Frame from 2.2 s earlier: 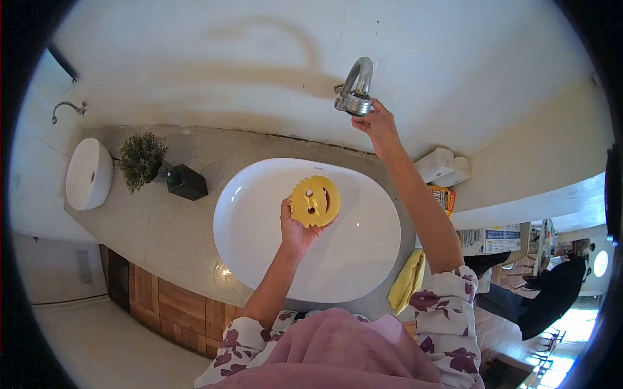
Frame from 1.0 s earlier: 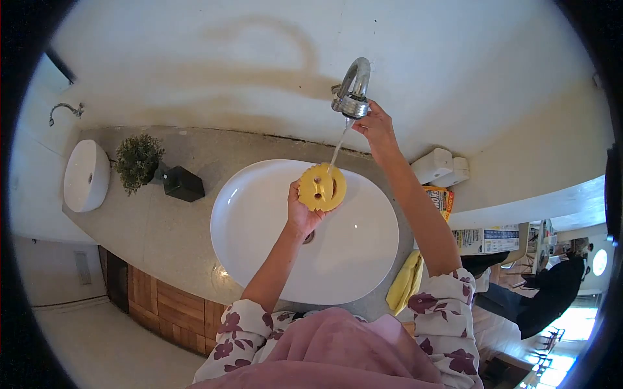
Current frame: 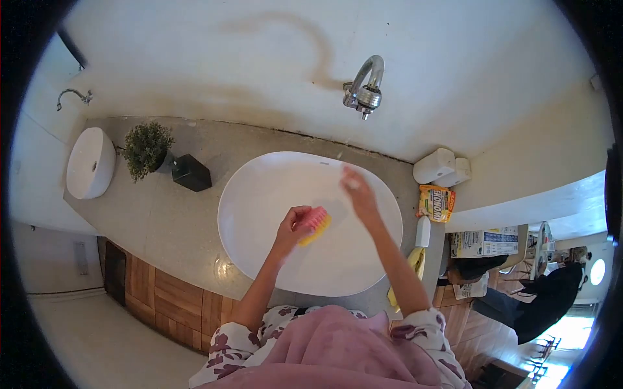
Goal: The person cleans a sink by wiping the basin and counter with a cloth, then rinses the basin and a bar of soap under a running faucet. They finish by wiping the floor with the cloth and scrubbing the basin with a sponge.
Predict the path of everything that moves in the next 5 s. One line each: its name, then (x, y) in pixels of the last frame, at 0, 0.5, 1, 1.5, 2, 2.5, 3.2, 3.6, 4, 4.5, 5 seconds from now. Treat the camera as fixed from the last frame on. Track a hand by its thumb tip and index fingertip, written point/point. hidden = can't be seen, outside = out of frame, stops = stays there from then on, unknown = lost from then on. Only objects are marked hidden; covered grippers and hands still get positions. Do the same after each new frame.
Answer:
yellow and pink smiley sponge: (313, 226) (321, 233) (310, 236) (312, 233) (304, 226) (342, 212) (323, 217) (318, 262) (334, 256) (293, 257) (260, 241)
left hand: (312, 225)/(309, 209) (323, 235)/(318, 215) (308, 232)/(307, 221) (311, 229)/(311, 218) (311, 234)/(296, 198) (280, 229)/(272, 209) (259, 247)/(258, 240) (258, 246)/(257, 240) (254, 247)/(256, 237) (249, 249)/(249, 234) (245, 247)/(243, 229)
right hand: (341, 184)/(343, 164) (339, 213)/(345, 192) (367, 97)/(363, 95) (371, 94)/(365, 104) (316, 222)/(314, 191) (338, 225)/(340, 208) (329, 218)/(324, 209) (318, 262)/(322, 249) (332, 255)/(336, 245) (291, 256)/(293, 248) (259, 244)/(261, 236)

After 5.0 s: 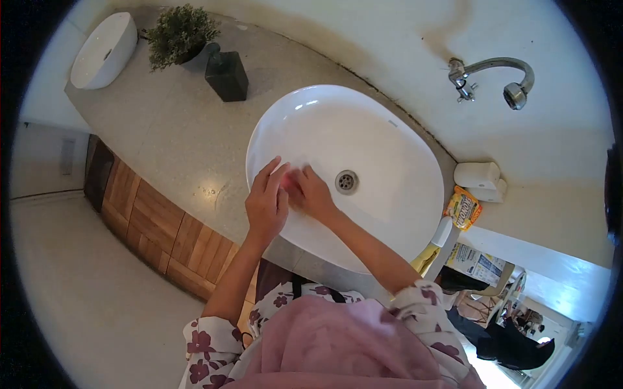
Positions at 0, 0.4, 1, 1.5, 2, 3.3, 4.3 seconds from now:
yellow and pink smiley sponge: (291, 183) (327, 250) (302, 215) (428, 219) (396, 136) (430, 172) (316, 235)
left hand: (277, 186)/(287, 164) (276, 185)/(286, 164) (277, 184)/(286, 165) (278, 185)/(288, 164) (279, 184)/(287, 164) (279, 185)/(287, 164) (287, 182)/(272, 150)
right hand: (289, 186)/(294, 178) (325, 250)/(320, 238) (304, 222)/(303, 206) (425, 228)/(422, 220) (407, 149)/(393, 143) (428, 182)/(424, 170) (321, 243)/(315, 224)

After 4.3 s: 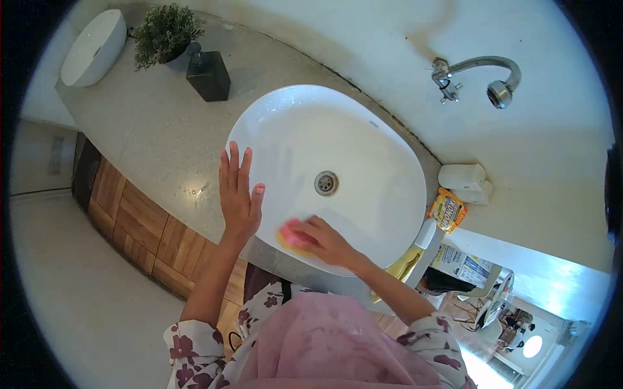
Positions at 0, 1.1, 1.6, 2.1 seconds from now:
yellow and pink smiley sponge: (294, 236) (342, 251) (268, 110) (231, 171)
left hand: (262, 183)/(248, 150) (259, 180)/(250, 151) (252, 181)/(234, 152) (233, 193)/(206, 162)
right hand: (299, 245)/(293, 226) (342, 255)/(338, 240) (269, 117)/(274, 105) (238, 182)/(237, 159)

